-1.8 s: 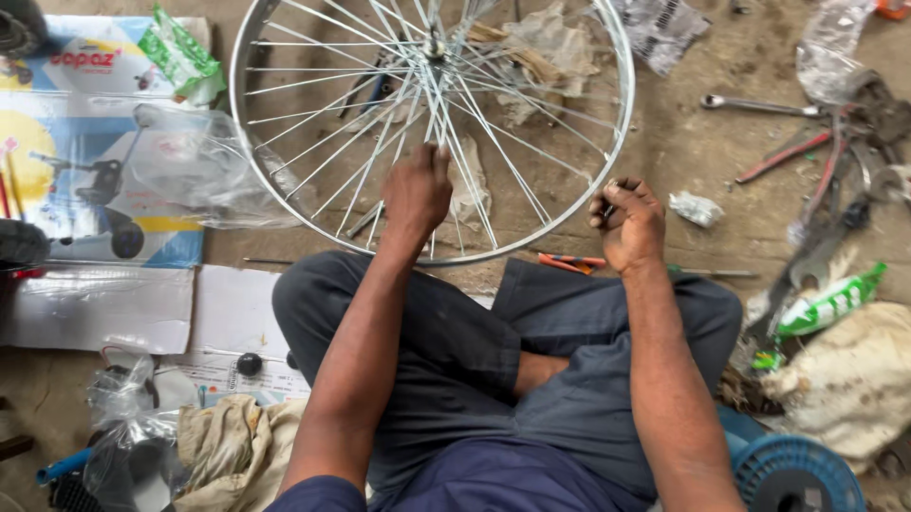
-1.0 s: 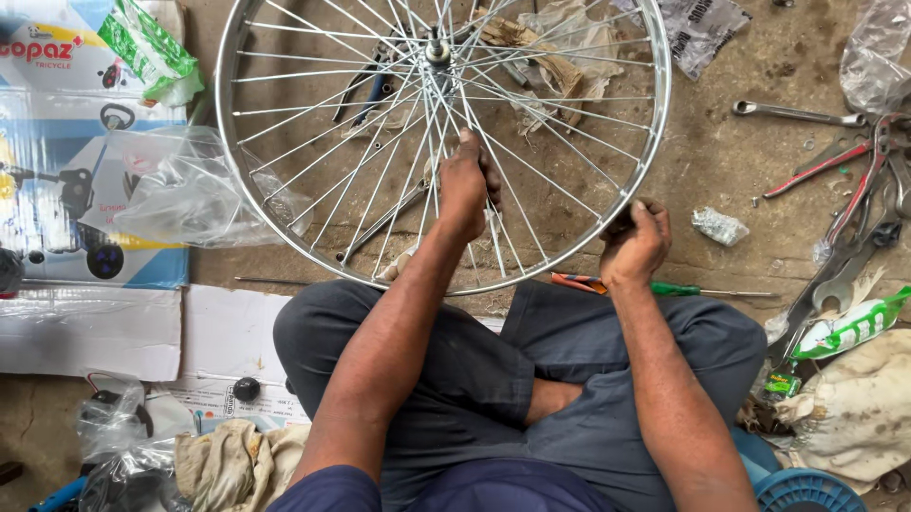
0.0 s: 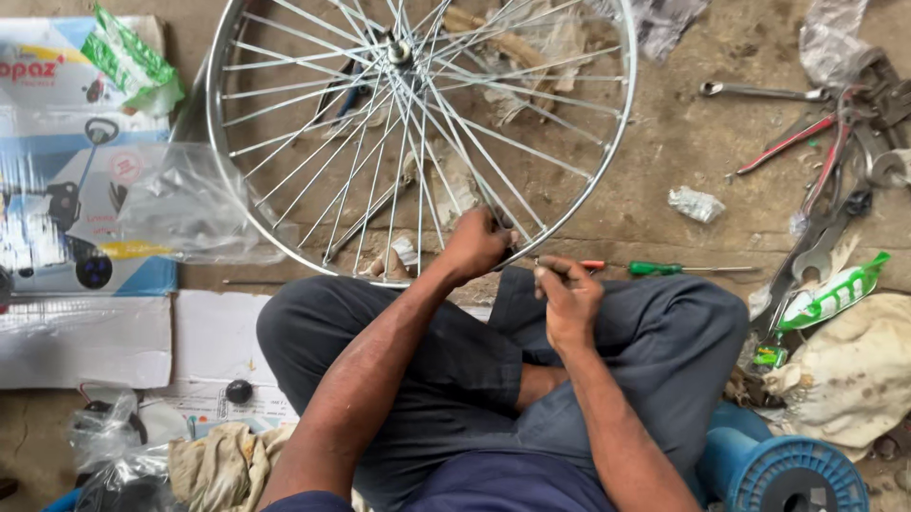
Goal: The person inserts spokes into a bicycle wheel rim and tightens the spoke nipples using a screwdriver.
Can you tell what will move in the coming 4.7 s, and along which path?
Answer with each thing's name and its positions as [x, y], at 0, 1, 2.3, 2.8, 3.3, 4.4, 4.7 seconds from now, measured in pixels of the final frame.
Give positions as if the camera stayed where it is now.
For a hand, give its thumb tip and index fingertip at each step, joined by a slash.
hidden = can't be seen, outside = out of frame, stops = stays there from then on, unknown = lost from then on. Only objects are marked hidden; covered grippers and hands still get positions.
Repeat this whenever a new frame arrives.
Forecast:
left hand: [513, 231]/[506, 232] [519, 230]/[507, 231] [521, 232]/[511, 239] [524, 230]/[517, 234] [522, 230]/[512, 236] [510, 219]/[505, 215] [515, 210]/[512, 208]
right hand: [540, 266]/[542, 257] [523, 256]/[534, 256] [530, 246]/[530, 242] [533, 244]/[533, 240] [530, 245]/[531, 241] [551, 217]/[552, 219] [536, 237]/[534, 240]

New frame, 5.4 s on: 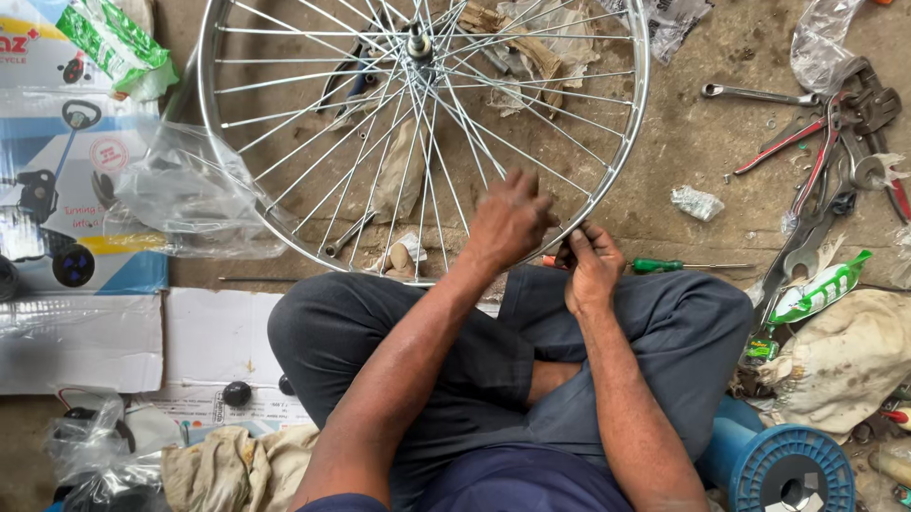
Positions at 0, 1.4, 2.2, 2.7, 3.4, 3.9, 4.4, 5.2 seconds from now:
left hand: [555, 223]/[544, 209] [532, 244]/[518, 244] [543, 232]/[539, 222] [535, 229]/[526, 223] [536, 223]/[525, 218] [538, 221]/[525, 217] [534, 228]/[533, 212] [546, 220]/[537, 223]
right hand: [575, 231]/[571, 226] [577, 245]/[569, 226] [570, 238]/[566, 232] [568, 246]/[570, 238] [561, 241]/[570, 241] [564, 236]/[568, 241] [552, 233]/[558, 232] [547, 245]/[553, 241]

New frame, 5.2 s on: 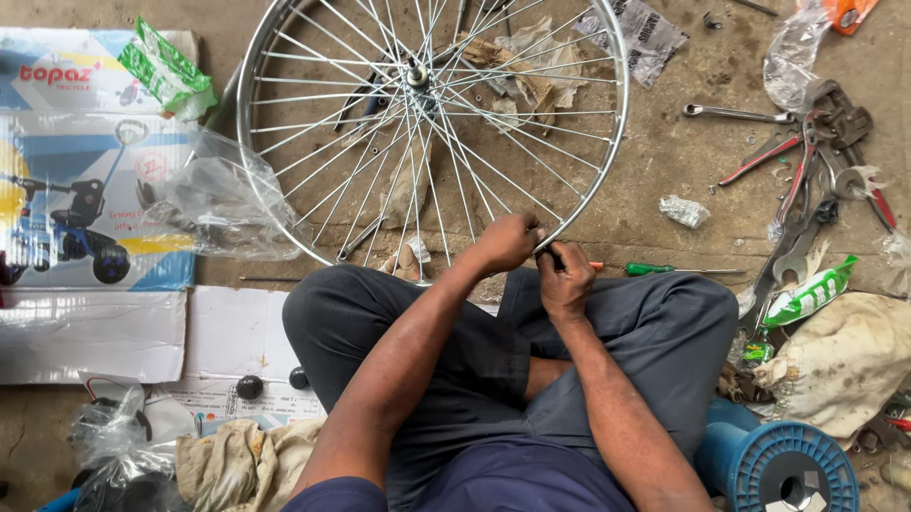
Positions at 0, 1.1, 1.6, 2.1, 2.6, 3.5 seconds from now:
left hand: [542, 230]/[535, 234] [544, 232]/[535, 238] [545, 227]/[531, 235] [538, 242]/[533, 242] [537, 248]/[525, 251] [538, 245]/[523, 250]
right hand: [543, 250]/[548, 245] [545, 250]/[551, 248] [555, 244]/[557, 245] [574, 239]/[570, 240] [580, 238]/[574, 239] [576, 231]/[569, 233]

